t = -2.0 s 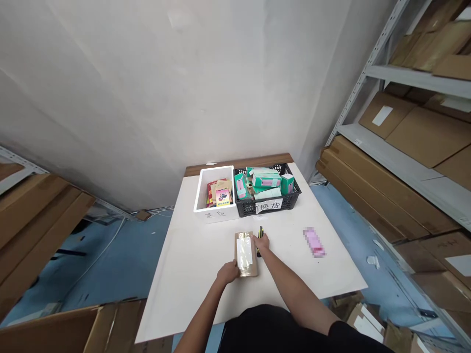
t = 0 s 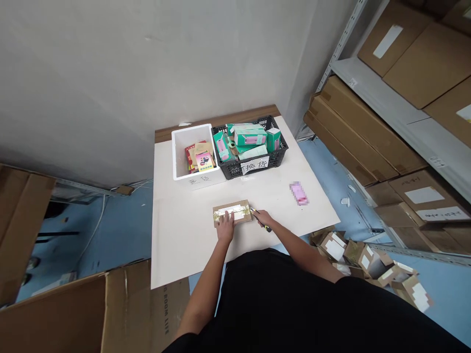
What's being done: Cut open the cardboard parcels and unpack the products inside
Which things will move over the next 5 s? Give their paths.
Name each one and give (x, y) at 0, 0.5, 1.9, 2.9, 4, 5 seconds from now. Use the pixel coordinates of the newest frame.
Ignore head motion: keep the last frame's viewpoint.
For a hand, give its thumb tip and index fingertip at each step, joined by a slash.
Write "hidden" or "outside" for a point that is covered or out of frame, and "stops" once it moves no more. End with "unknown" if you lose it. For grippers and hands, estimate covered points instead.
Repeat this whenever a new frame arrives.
black and yellow utility knife: (261, 221) (271, 221) (272, 213) stops
left hand: (234, 222)/(234, 212) (229, 214)/(227, 205) (220, 223)/(222, 221) (233, 233)/(233, 235) (240, 234)/(241, 222) (237, 234)/(241, 231)
right hand: (251, 210)/(257, 218) (266, 212)/(267, 218) (231, 218)/(240, 200) (243, 210)/(237, 196) (239, 218)/(234, 214) (234, 207)/(235, 201)

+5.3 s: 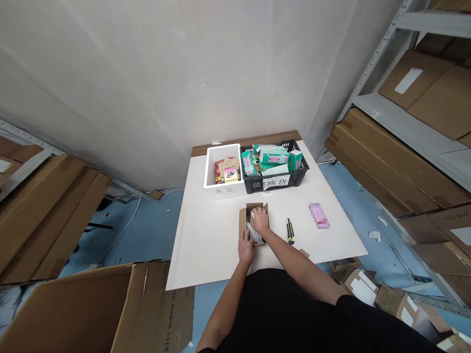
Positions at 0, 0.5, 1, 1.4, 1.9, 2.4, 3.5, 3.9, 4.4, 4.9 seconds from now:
taped cardboard parcel: (254, 224) (244, 223) (217, 229) (215, 228) (215, 233) stops
green and white product box: (255, 218) (251, 209) (257, 219) (258, 218) (255, 221) (253, 225) (256, 225) (265, 220) (271, 229) (271, 229)
pale blue bottle: hidden hidden hidden hidden hidden hidden (254, 217) (264, 201) (256, 196) (255, 192)
left hand: (252, 245)/(255, 243) (240, 243)/(243, 241) (216, 250)/(219, 249) (218, 244)/(217, 232) (250, 225)/(256, 213) (246, 215)/(239, 208) (254, 229)/(250, 215) (262, 227)/(257, 210) (262, 201)/(249, 181) (261, 188)/(238, 167)
right hand: (253, 217)/(251, 212) (252, 204)/(250, 196) (256, 223)/(253, 212) (258, 225)/(259, 213) (258, 229)/(255, 213) (254, 226)/(256, 214) (253, 218)/(256, 210) (262, 199)/(265, 189) (255, 194)/(261, 175) (254, 214)/(264, 183)

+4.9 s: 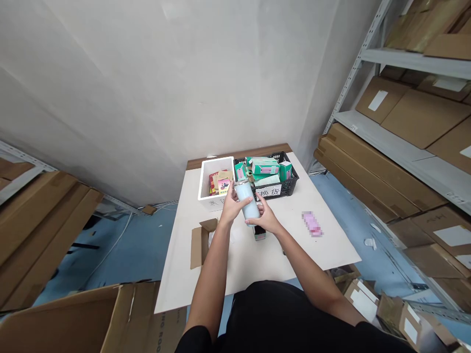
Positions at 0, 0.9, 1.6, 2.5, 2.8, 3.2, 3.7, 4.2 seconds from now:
pale blue bottle: (247, 201) (251, 207) (251, 207) (254, 213) (256, 214) (257, 216) (252, 221) (254, 227)
left hand: (252, 197)/(231, 178) (254, 198)/(236, 179) (253, 201)/(234, 181) (256, 202)/(246, 185) (256, 203)/(253, 194) (256, 207)/(254, 201) (251, 218)/(249, 213) (256, 228)/(256, 224)
right hand: (246, 222)/(256, 193) (249, 220)/(260, 191) (248, 222)/(261, 193) (254, 222)/(260, 198) (259, 224)/(262, 202) (262, 228)/(264, 227) (263, 227)/(265, 231) unknown

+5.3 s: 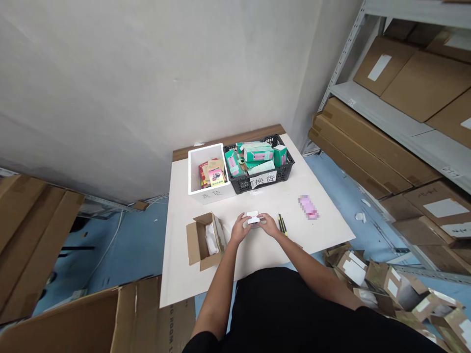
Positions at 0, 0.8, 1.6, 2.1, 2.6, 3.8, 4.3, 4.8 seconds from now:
green and white product box: (252, 220) (255, 217) (258, 148) (271, 119) (272, 133) stops
white paper slip: hidden hidden hidden (234, 216) (234, 216) (231, 226) (234, 245) (233, 222)
left hand: (250, 225)/(251, 218) (254, 221)/(249, 215) (255, 154)/(250, 146) (268, 121)/(265, 114) (268, 131)/(262, 119) (234, 228)/(231, 218) (227, 250)/(231, 240) (207, 259)/(211, 249)
right hand: (259, 223)/(257, 218) (257, 220)/(258, 212) (261, 153)/(265, 149) (271, 118)/(276, 115) (275, 132)/(280, 123) (241, 233)/(230, 224) (256, 248)/(249, 239) (239, 242)/(233, 231)

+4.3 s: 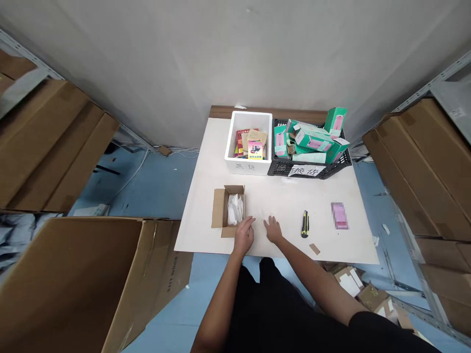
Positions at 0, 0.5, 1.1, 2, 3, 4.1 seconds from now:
taped cardboard parcel: (230, 210) (231, 209) (236, 208) (379, 279) hidden hidden
white paper slip: (258, 225) (262, 201) (234, 204) (234, 204) hidden hidden
left hand: (250, 227)/(256, 218) (227, 226)/(231, 219) (229, 231)/(230, 227) (345, 283)/(351, 286) outside outside/(26, 349)
right hand: (269, 232)/(264, 221) (261, 223)/(258, 210) (241, 232)/(239, 223) (362, 310)/(357, 300) outside (97, 318)/(75, 310)

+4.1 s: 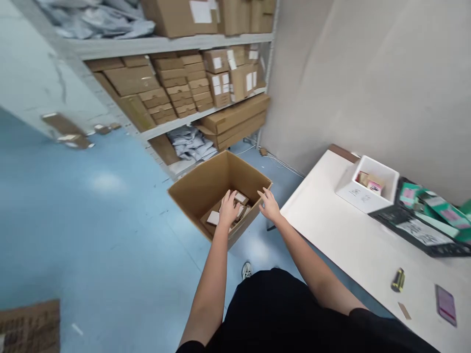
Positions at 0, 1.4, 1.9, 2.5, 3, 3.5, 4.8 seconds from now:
cardboard parcel with white label: hidden (226, 223) (231, 231) (235, 226) (227, 209) (230, 180) (344, 216)
left hand: (238, 203)/(236, 191) (225, 223)/(220, 223) (227, 233)/(222, 232) (230, 228)/(226, 229) (221, 213)/(216, 214) (220, 182)/(216, 177) (329, 221)/(333, 214)
right hand: (261, 204)/(257, 192) (233, 209)/(227, 204) (235, 220)/(231, 215) (240, 221)/(237, 216) (231, 201)/(228, 197) (241, 174)/(238, 165) (358, 226)/(354, 219)

